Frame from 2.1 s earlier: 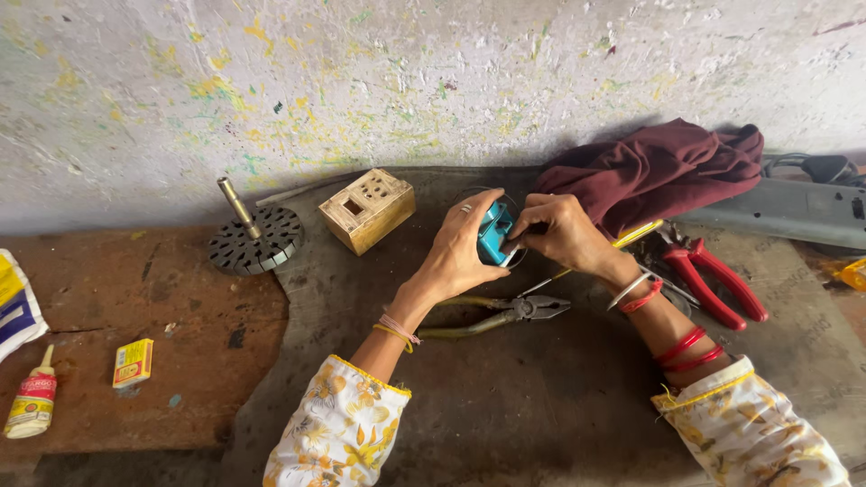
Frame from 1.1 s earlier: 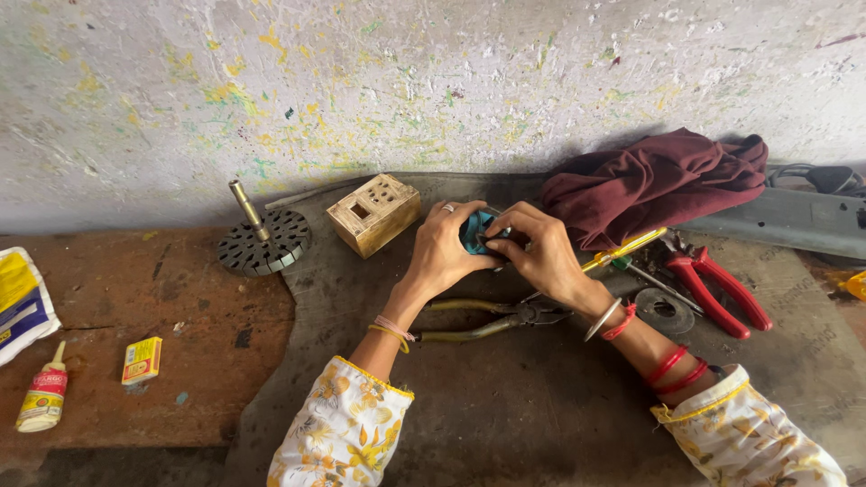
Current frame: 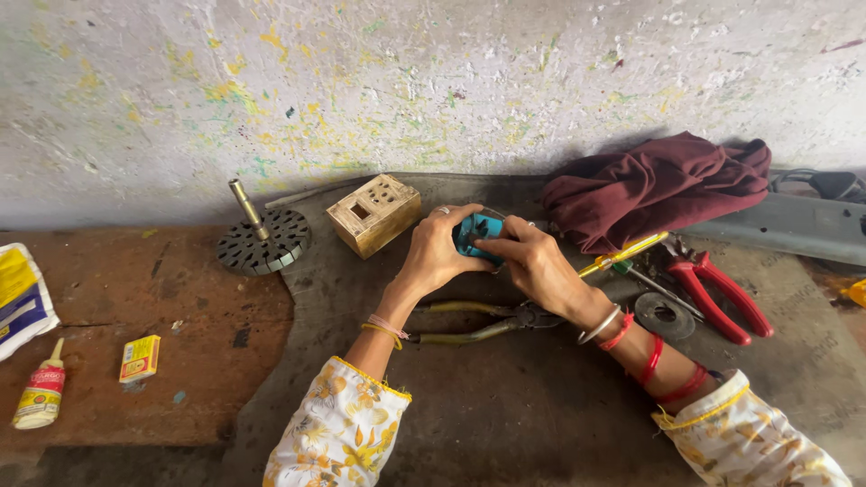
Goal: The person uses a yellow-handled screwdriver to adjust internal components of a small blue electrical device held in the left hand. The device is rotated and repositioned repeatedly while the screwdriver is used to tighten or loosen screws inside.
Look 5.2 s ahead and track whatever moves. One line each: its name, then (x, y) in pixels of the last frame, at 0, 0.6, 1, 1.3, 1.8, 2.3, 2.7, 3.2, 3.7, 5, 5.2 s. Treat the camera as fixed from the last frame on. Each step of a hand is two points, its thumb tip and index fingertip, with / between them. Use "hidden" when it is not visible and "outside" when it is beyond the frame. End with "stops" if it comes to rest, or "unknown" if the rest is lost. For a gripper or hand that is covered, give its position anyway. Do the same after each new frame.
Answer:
small dark piece of sandpaper: hidden (528, 224) (491, 235) (495, 231) (513, 221) hidden hidden hidden hidden (530, 230) (519, 236)
left hand: (491, 267)/(479, 207) (489, 253)/(465, 201) (484, 261)/(466, 199) (486, 258)/(475, 189) (500, 263)/(486, 192) (493, 261)/(484, 197) (493, 261)/(490, 198) (492, 263)/(485, 189) stops
right hand: (514, 259)/(479, 240) (519, 225)/(513, 207) (500, 241)/(497, 225) (493, 246)/(499, 222) (502, 232)/(514, 207) (495, 236)/(511, 237) (498, 228)/(515, 232) (499, 227)/(518, 232) (498, 227)/(517, 231) (515, 227)/(519, 218) (513, 238)/(511, 226)

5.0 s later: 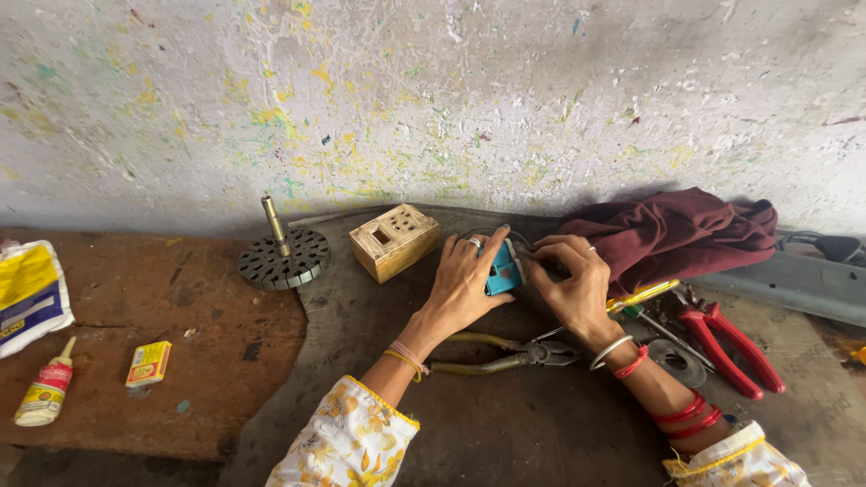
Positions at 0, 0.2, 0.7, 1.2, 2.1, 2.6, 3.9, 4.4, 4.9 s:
small blue electrical device: (503, 268) (502, 268) (494, 259) (493, 256) (497, 259) (491, 262) stops
left hand: (508, 298)/(503, 225) (509, 299)/(503, 224) (500, 286)/(494, 223) (486, 275)/(490, 223) (492, 272)/(495, 229) (488, 280)/(497, 232) (482, 274)/(492, 227) (488, 283)/(489, 231) (479, 272)/(490, 226)
right hand: (533, 262)/(538, 254) (530, 273)/(529, 261) (521, 287)/(508, 254) (512, 302)/(495, 269) (514, 314)/(501, 268) (517, 301)/(509, 258) (503, 303)/(485, 269) (516, 289)/(501, 254) (506, 297)/(481, 269)

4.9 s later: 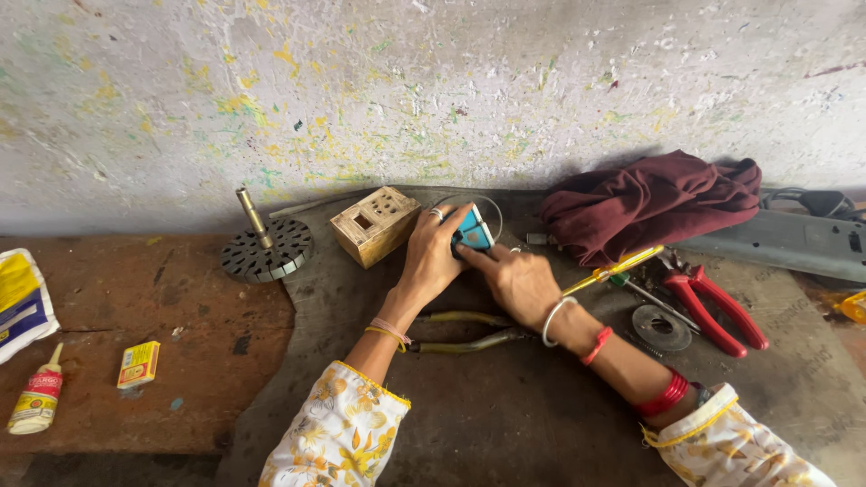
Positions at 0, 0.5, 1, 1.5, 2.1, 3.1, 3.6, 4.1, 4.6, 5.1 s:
left hand: (461, 249)/(469, 202) (475, 257)/(465, 195) (487, 272)/(471, 206) (466, 275)/(479, 213) (482, 257)/(463, 205) (477, 260)/(470, 216) (471, 255)/(468, 212) (470, 253)/(467, 211) (470, 255)/(468, 211) (478, 251)/(470, 210)
right hand: (489, 272)/(462, 246) (528, 230)/(513, 203) (506, 259)/(492, 226) (520, 244)/(508, 215) (513, 251)/(500, 216) (510, 258)/(495, 212) (497, 277)/(478, 233) (498, 284)/(479, 235) (501, 272)/(475, 231) (499, 266)/(476, 226)

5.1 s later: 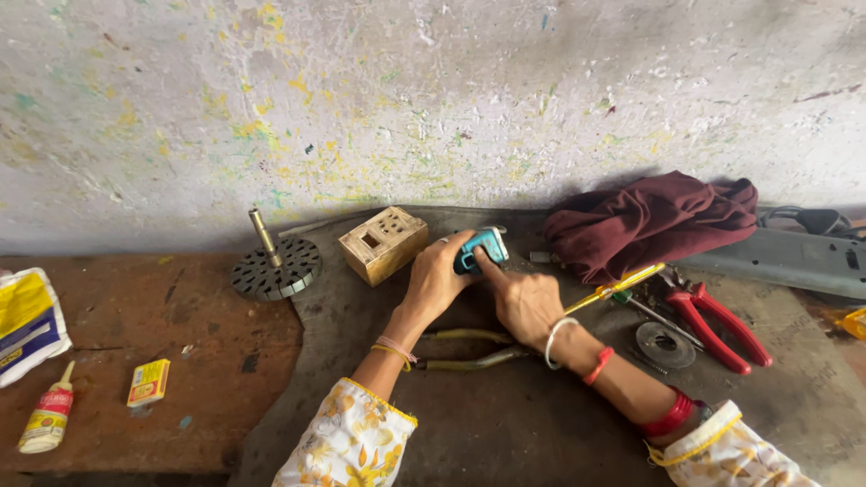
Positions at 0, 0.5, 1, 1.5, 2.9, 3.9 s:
small dark piece of sandpaper: hidden hidden hidden (508, 225) (501, 229) (520, 249)
right hand: (502, 286)/(480, 247) (511, 274)/(492, 233) (518, 273)/(495, 237) (528, 250)/(513, 226) (519, 258)/(505, 227) (514, 249)/(513, 234)

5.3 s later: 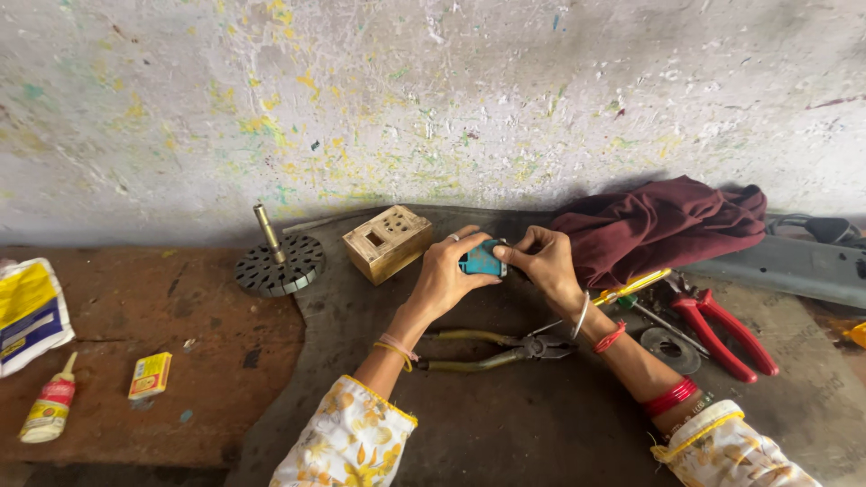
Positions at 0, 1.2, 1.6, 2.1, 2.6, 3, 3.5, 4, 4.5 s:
small blue electrical device: (483, 258) (481, 251) stops
left hand: (496, 280)/(484, 237) (497, 278)/(475, 216) (470, 234)/(460, 234) (426, 219)/(462, 202) (418, 222)/(470, 211) (521, 281)/(507, 242) (498, 270)/(472, 209) (464, 233)/(460, 215) (470, 239)/(466, 227)
right hand: (499, 251)/(522, 259) (517, 248)/(532, 258) (516, 249)/(524, 258) (513, 256)/(519, 260) (511, 260)/(516, 258) (522, 257)/(521, 250) (519, 258)/(522, 244) (514, 249)/(523, 235) (508, 260)/(518, 252)

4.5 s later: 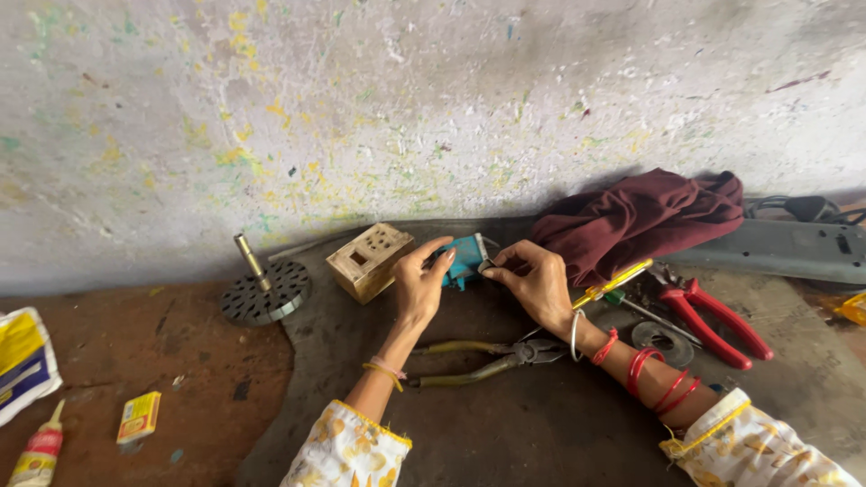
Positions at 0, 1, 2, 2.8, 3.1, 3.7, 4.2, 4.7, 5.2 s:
small blue electrical device: (463, 258) (485, 268) (482, 264) (469, 270) (478, 272) (483, 263) (490, 274) (474, 262) (478, 271)
small dark piece of sandpaper: (486, 268) hidden hidden hidden hidden (515, 240) hidden hidden hidden
left hand: (452, 253)/(448, 241) (469, 263)/(469, 251) (475, 270)/(469, 245) (471, 262)/(465, 247) (474, 265)/(466, 249) (488, 280)/(465, 239) (497, 305)/(491, 259) (485, 277)/(462, 245) (490, 295)/(476, 254)
right hand: (491, 272)/(500, 263) (491, 282)/(486, 232) (488, 275)/(482, 236) (487, 264)/(482, 242) (496, 247)/(485, 237) (514, 243)/(531, 226) (502, 251)/(508, 239) (509, 248)/(506, 239) (505, 253)/(501, 242)

